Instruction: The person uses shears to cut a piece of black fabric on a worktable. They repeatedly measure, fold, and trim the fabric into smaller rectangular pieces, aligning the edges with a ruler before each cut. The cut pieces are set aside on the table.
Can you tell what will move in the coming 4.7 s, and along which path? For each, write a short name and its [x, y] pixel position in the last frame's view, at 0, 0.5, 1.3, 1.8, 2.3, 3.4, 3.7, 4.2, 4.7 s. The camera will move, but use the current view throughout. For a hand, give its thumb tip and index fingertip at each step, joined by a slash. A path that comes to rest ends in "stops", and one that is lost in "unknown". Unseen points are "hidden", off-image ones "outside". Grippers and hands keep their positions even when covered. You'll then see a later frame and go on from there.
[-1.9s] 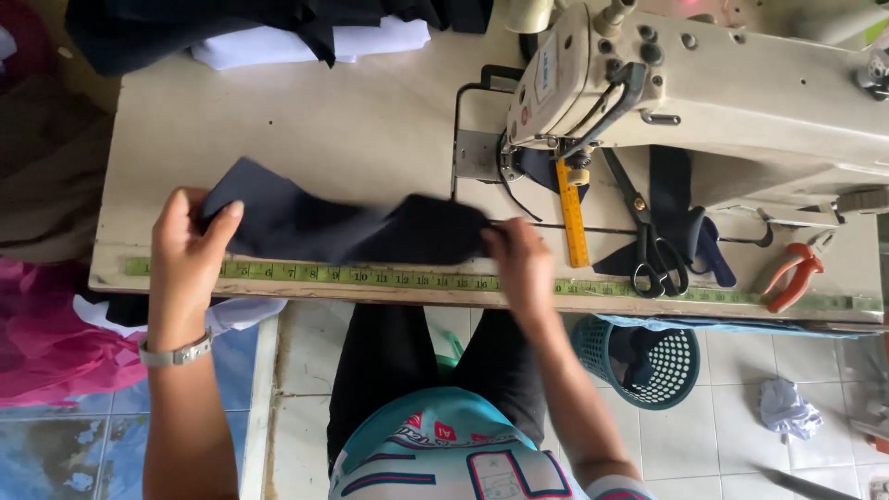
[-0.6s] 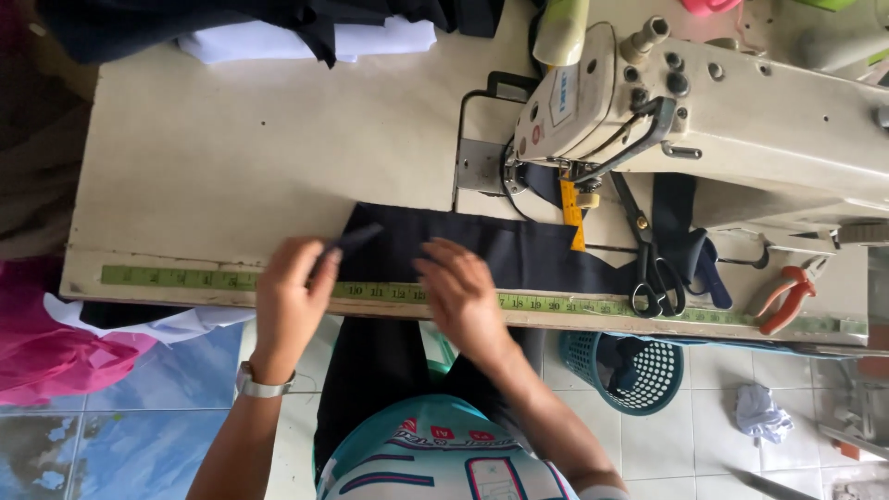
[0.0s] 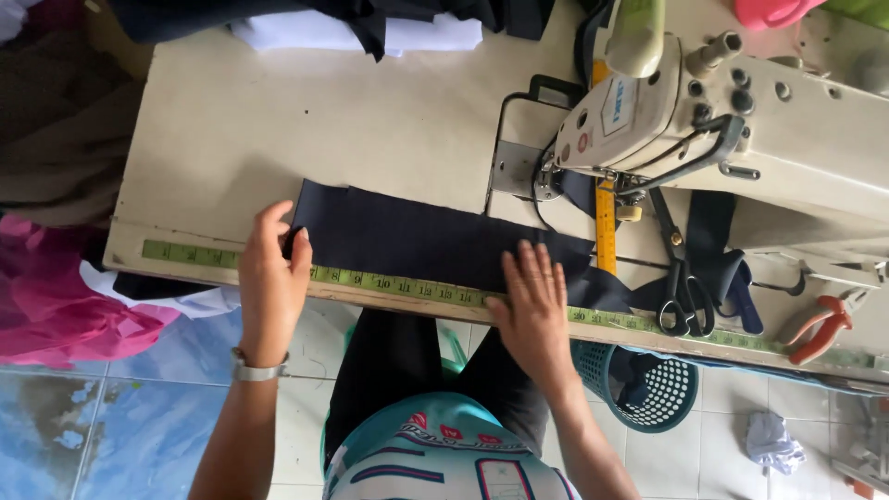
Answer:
black rectangular fabric strip: [442, 247] [450, 248] [447, 227] [442, 227] [438, 230] [436, 243] [449, 246] [452, 245] [445, 247]
left hand: [298, 234]/[285, 205] [273, 238]/[267, 218] [305, 233]/[312, 212] [309, 212]/[299, 215] [303, 212]/[289, 201] [305, 214]/[292, 207] [302, 212]/[292, 204] [296, 211]/[285, 207] [295, 214]/[284, 210]
right hand: [485, 296]/[501, 254] [367, 283]/[373, 244] [521, 262]/[517, 249] [522, 246]/[527, 245] [519, 243]/[528, 244] [496, 280]/[495, 256] [461, 303]/[481, 258] [462, 298]/[477, 260] [460, 268]/[487, 234]

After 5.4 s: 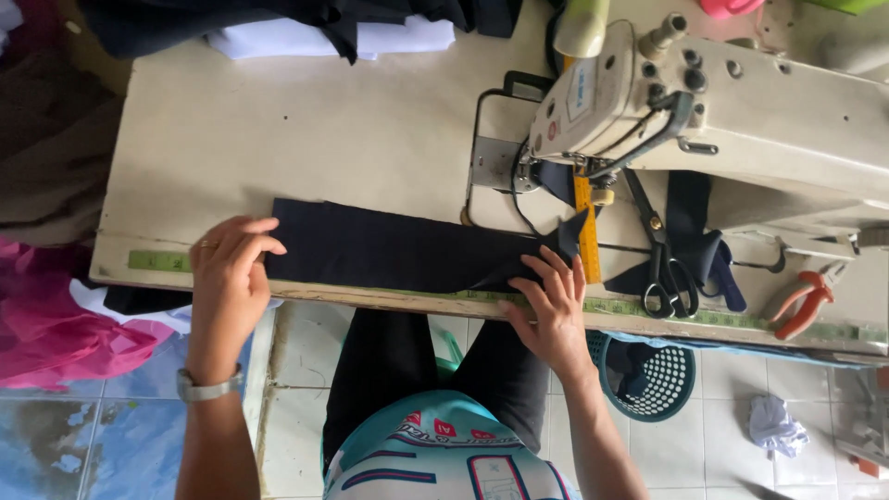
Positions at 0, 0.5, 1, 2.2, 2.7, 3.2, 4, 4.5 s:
black rectangular fabric strip: [424, 254] [472, 260] [450, 246] [408, 233] [398, 227] [398, 228] [401, 226] [361, 225]
black tailor's shears: [660, 253] [660, 253] [660, 254] [484, 381] [472, 359] [461, 347] [464, 325] [511, 333]
left hand: [256, 259]/[283, 255] [443, 245]/[439, 209] [414, 229]/[408, 191] [389, 223]/[380, 181] [383, 222]/[368, 177] [379, 223]/[367, 179] [381, 224]/[368, 178] [384, 225]/[376, 181]
right hand: [498, 302]/[510, 286] [603, 295]/[627, 277] [654, 303]/[676, 282] [509, 408]/[495, 437] [462, 381]/[466, 419] [448, 369]/[453, 397] [451, 349]/[469, 379] [505, 369]/[522, 387]

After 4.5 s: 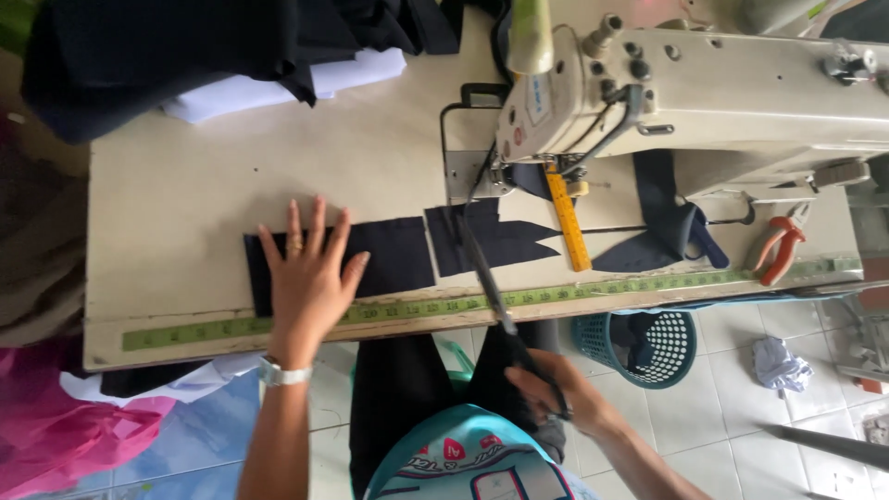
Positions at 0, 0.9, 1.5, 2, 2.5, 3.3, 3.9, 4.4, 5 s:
black rectangular fabric strip: [344, 260] [359, 261] [362, 257] [374, 241] [421, 262] [392, 258] [387, 259] [401, 261] [402, 250]
black tailor's shears: [511, 333] [625, 221] stops
jagged black fabric offcut: [486, 239] [486, 239] [587, 356] [680, 339] hidden hidden hidden hidden hidden
left hand: [366, 255]/[350, 214] [370, 278]/[361, 262] [370, 271]/[364, 257] [387, 261]/[379, 244] [412, 278]/[411, 261] [333, 247]/[320, 232] [277, 251]/[260, 228] [315, 300]/[316, 272] [299, 303]/[313, 270]
right hand: [512, 370]/[532, 384] [606, 258]/[607, 231] [603, 351]/[605, 347] [696, 348]/[698, 349] [651, 319]/[644, 311] [438, 254]/[449, 233] [471, 254]/[476, 222] [464, 294]/[456, 276] [482, 269]/[472, 264]

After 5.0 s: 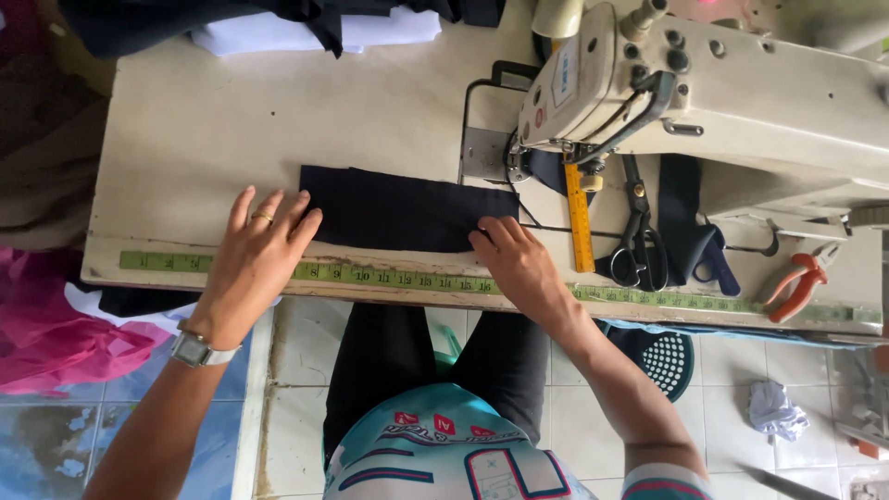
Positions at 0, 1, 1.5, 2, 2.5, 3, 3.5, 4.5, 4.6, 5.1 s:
black rectangular fabric strip: [408, 212] [401, 215] [401, 217] [392, 233] [393, 232] [391, 234] stops
left hand: [299, 246]/[318, 216] [300, 217]/[293, 219] [303, 205]/[291, 208] [290, 210]/[278, 211] [290, 203]/[279, 205] [291, 203]/[278, 207] [294, 203]/[291, 198] [398, 240]/[316, 202] stops
right hand: [485, 245]/[475, 239] [480, 245]/[479, 241] [481, 230]/[496, 232] [474, 249]/[487, 257] [472, 246]/[487, 254] [475, 254]/[478, 246] [440, 299]/[449, 253] [449, 301]/[464, 256] [450, 303]/[469, 257] [396, 314]/[417, 259]

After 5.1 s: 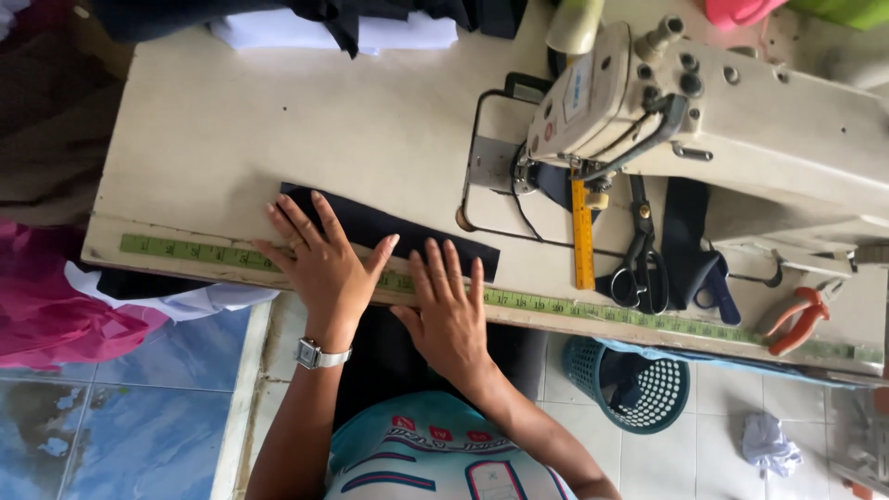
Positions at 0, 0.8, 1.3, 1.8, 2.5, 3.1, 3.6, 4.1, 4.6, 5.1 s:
black rectangular fabric strip: [389, 233] [392, 232] [391, 234] [391, 235] [392, 232] [287, 221] [459, 282] [521, 262] [427, 228] [425, 228]
left hand: [396, 238]/[314, 192] [363, 225]/[315, 192] [364, 228]/[304, 194] [370, 235]/[302, 193] [302, 201]/[286, 180] [293, 92]/[325, 118] [488, 206]/[489, 203] [447, 313]/[458, 296] [411, 218]/[416, 195] [499, 277]/[495, 287]
right hand: [389, 308]/[414, 254] [412, 313]/[437, 262] [411, 313]/[436, 264] [412, 313]/[437, 264] [417, 313]/[441, 264] [643, 293]/[656, 277] [484, 275]/[515, 219] [572, 231]/[582, 232] [621, 283]/[650, 270] [643, 286]/[666, 272]

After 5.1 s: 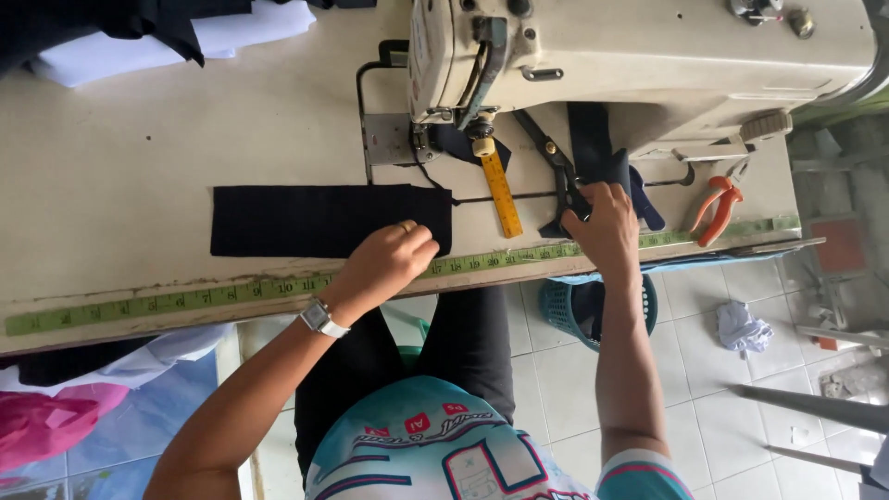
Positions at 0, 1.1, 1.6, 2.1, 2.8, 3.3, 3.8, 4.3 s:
black rectangular fabric strip: [331, 221] [337, 227] [339, 230] [344, 232] [346, 235] [336, 236] [340, 233] [358, 230]
black tailor's shears: [563, 178] [481, 364] [461, 336] [461, 317] [463, 301] [462, 306] [509, 253] [581, 164]
yellow ruler: [501, 193] [501, 193] [501, 193] [501, 193] [501, 193] [501, 193] [501, 193] [574, 124]
left hand: [420, 248]/[418, 259] [438, 240]/[435, 248] [438, 244]/[436, 254] [438, 244]/[438, 251] [441, 245]/[438, 253] [434, 247]/[433, 255] [436, 251]/[436, 256] [451, 249]/[453, 251]
right hand: [564, 218]/[581, 198] [496, 399]/[485, 419] [461, 370]/[459, 390] [456, 351]/[458, 370] [458, 331]/[474, 359] [460, 338]/[475, 363] [510, 271]/[521, 296] [566, 189]/[588, 166]

